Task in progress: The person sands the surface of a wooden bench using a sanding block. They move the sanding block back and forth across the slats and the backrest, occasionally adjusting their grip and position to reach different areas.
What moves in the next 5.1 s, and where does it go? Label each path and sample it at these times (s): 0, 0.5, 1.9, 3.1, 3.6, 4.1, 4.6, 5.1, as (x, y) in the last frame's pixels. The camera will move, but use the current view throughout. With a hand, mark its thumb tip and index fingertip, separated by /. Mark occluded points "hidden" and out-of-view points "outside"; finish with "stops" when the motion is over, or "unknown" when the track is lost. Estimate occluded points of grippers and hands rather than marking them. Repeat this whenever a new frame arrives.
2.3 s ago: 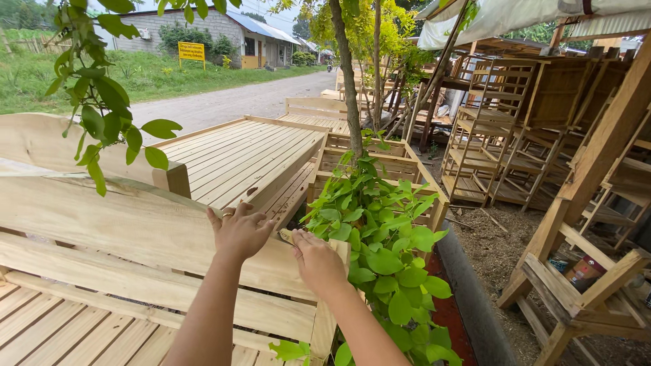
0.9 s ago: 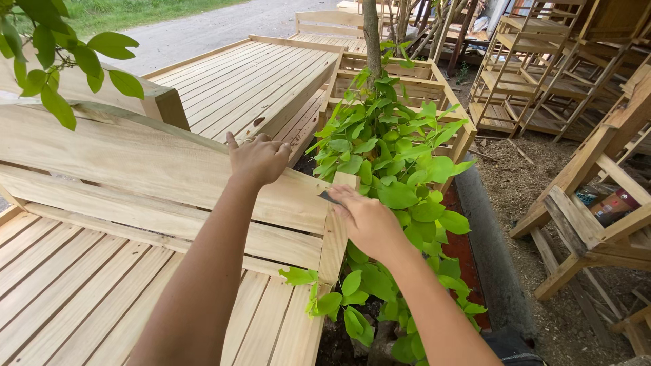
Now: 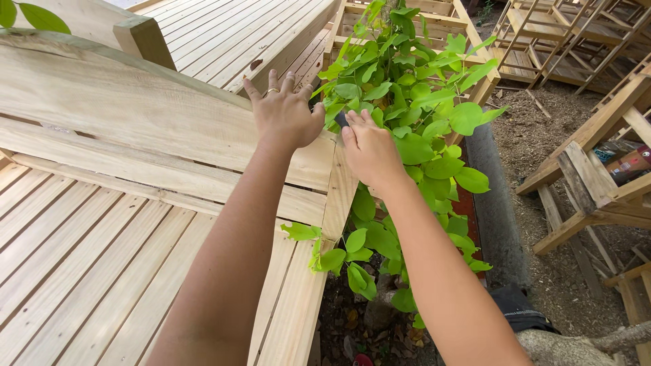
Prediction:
folded sandpaper, tan with a black abrasive side: (343, 119) (340, 118) (362, 140) (300, 149) (285, 176) (265, 180) (280, 193) (320, 186)
left hand: (317, 105)/(306, 83) (316, 105)/(306, 81) (277, 142)/(238, 108) (254, 194)/(246, 154) (173, 238)/(148, 210) (197, 240)/(167, 206) (255, 190)/(263, 193) (343, 198)/(336, 171)
right hand: (346, 129)/(347, 117) (344, 133)/(344, 117) (363, 144)/(365, 123) (319, 172)/(304, 149) (299, 191)/(283, 170) (280, 195)/(264, 179) (317, 187)/(314, 182) (373, 122)/(347, 115)

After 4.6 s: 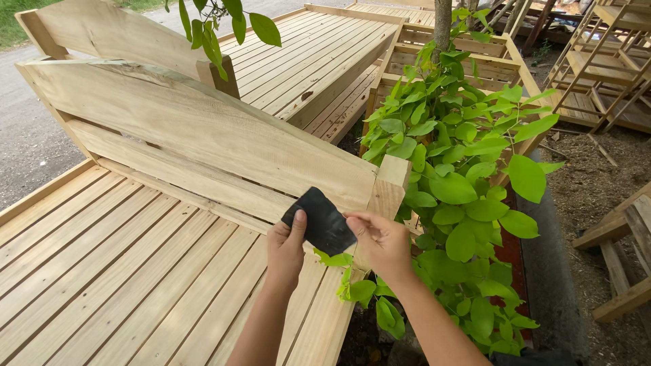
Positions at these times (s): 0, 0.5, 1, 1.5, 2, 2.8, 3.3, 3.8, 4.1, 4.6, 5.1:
folded sandpaper, tan with a black abrasive side: (320, 221) (359, 218) (356, 211) (334, 201) (356, 215) (214, 160) (220, 148) (222, 135) (303, 157) (288, 164) (261, 145)
left hand: (297, 215)/(303, 218) (381, 231)/(377, 204) (384, 224)/(370, 195) (357, 209)/(340, 184) (376, 230)/(376, 203) (225, 159)/(207, 150) (240, 151)/(220, 130) (248, 145)/(235, 120) (316, 177)/(320, 147) (301, 178)/(299, 149) (283, 153)/(270, 127)
right hand: (358, 219)/(356, 214) (420, 161)/(393, 152) (419, 175)/(411, 159) (386, 214)/(417, 193) (394, 214)/(413, 190) stops

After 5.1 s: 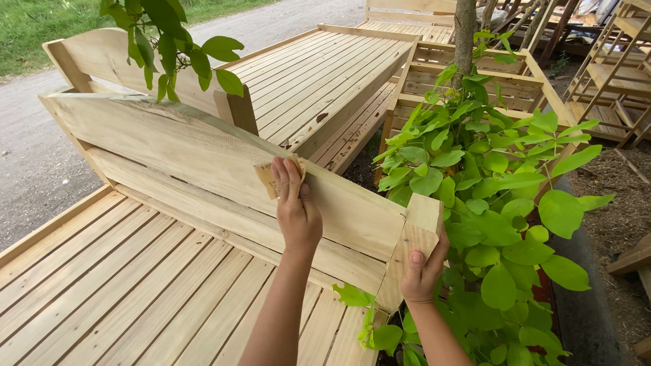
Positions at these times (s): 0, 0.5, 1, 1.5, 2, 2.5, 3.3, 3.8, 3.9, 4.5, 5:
folded sandpaper, tan with a black abrasive side: (279, 176) (267, 164) (244, 165) (292, 209) (343, 222) (321, 261) (281, 235) (268, 229) (259, 228) (319, 251) (358, 277)
left hand: (301, 184)/(288, 158) (294, 171)/(282, 144) (268, 168)/(246, 146) (316, 219)/(299, 194) (358, 238)/(361, 211) (332, 274)/(331, 247) (303, 246)/(307, 230) (290, 239)/(295, 226) (283, 234)/(285, 221) (347, 265)/(348, 248) (376, 287)/(354, 271)

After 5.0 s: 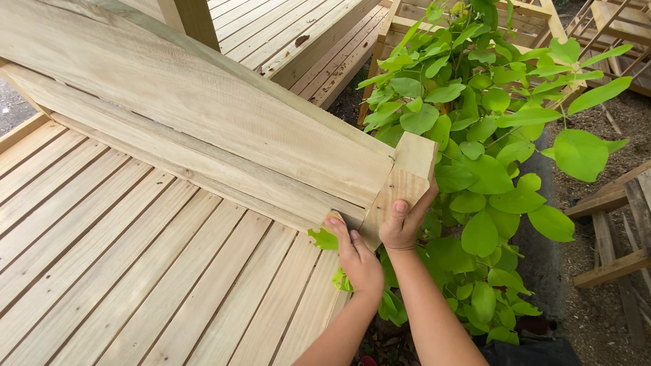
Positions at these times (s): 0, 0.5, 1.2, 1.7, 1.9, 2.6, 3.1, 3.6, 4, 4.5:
folded sandpaper, tan with a black abrasive side: (335, 220) (342, 223) (295, 207) (288, 191) (361, 227) (284, 249) (286, 173) (306, 187) (206, 154) (233, 156)
left hand: (353, 230)/(332, 214) (355, 232)/(336, 218) (306, 208)/(292, 204) (306, 195)/(290, 189) (365, 230)/(362, 221) (271, 248)/(281, 242) (193, 262)/(167, 249) (205, 273)/(180, 256) stops
right hand: (402, 205)/(429, 167) (401, 205)/(427, 165) (397, 200)/(423, 163) (396, 192)/(421, 153) (395, 184)/(423, 150) (299, 257)/(292, 232) (300, 204)/(284, 178) (315, 215)/(301, 189) (223, 179)/(209, 157) (249, 182)/(232, 158)

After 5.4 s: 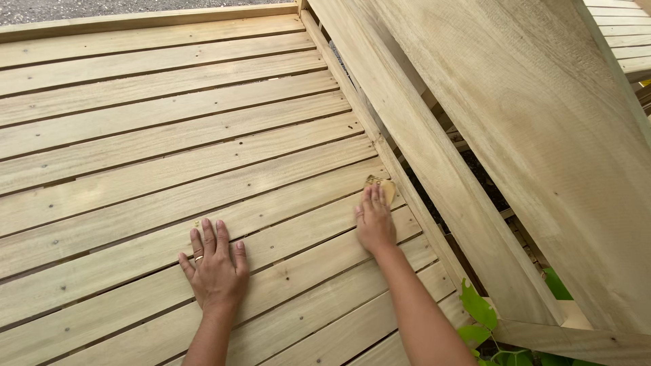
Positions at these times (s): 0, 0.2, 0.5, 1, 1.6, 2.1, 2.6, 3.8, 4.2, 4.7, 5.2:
folded sandpaper, tan with a black abrasive side: (379, 190) (252, 249) (363, 199) (250, 215) (263, 235) (268, 225) (292, 206) (318, 207) (258, 267) (314, 250) (296, 230)
left hand: (238, 244)/(217, 220) (229, 242)/(212, 219) (233, 240)/(216, 219) (208, 246)/(195, 225) (216, 227)/(197, 205) (222, 230)/(201, 210) (194, 258)/(172, 240) (159, 265)/(142, 246) (171, 259)/(150, 241) (207, 255)/(187, 228) (264, 240)/(249, 217)
right hand: (357, 199)/(369, 179) (257, 279)/(250, 253) (340, 214)/(350, 191) (240, 247)/(238, 221) (258, 268)/(254, 237) (267, 258)/(261, 229) (280, 234)/(282, 206) (307, 229)/(308, 204) (262, 304)/(255, 276) (300, 283)/(302, 254) (296, 261)/(287, 237)

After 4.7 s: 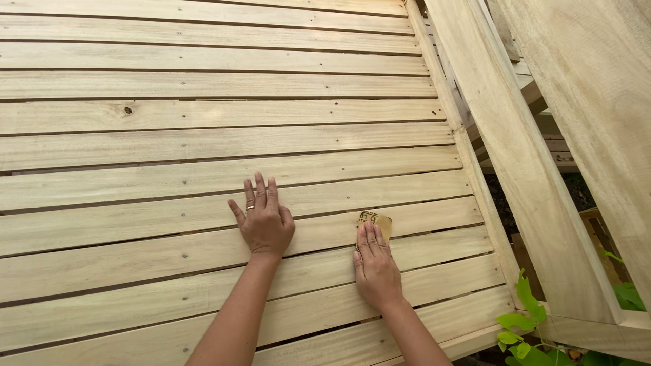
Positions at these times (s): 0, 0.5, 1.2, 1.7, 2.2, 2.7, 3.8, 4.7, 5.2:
folded sandpaper, tan with a black abrasive side: (373, 227) (362, 203) (342, 209) (350, 213) (359, 186) (349, 165) (439, 164) (439, 170) (438, 170)
left hand: (281, 206)/(270, 177) (330, 206)/(320, 183) (317, 205)/(307, 182) (309, 204)/(297, 184) (320, 203)/(311, 179) (325, 207)/(311, 183) (386, 194)/(377, 167) (390, 190)/(382, 164) (390, 192)/(383, 165)
right hand: (355, 252)/(361, 227) (357, 232)/(353, 208) (355, 239)/(337, 227) (358, 237)/(340, 227) (343, 213)/(345, 187) (335, 190)/(336, 167) (418, 182)/(434, 164) (420, 179)/(429, 165) (419, 180)/(428, 164)

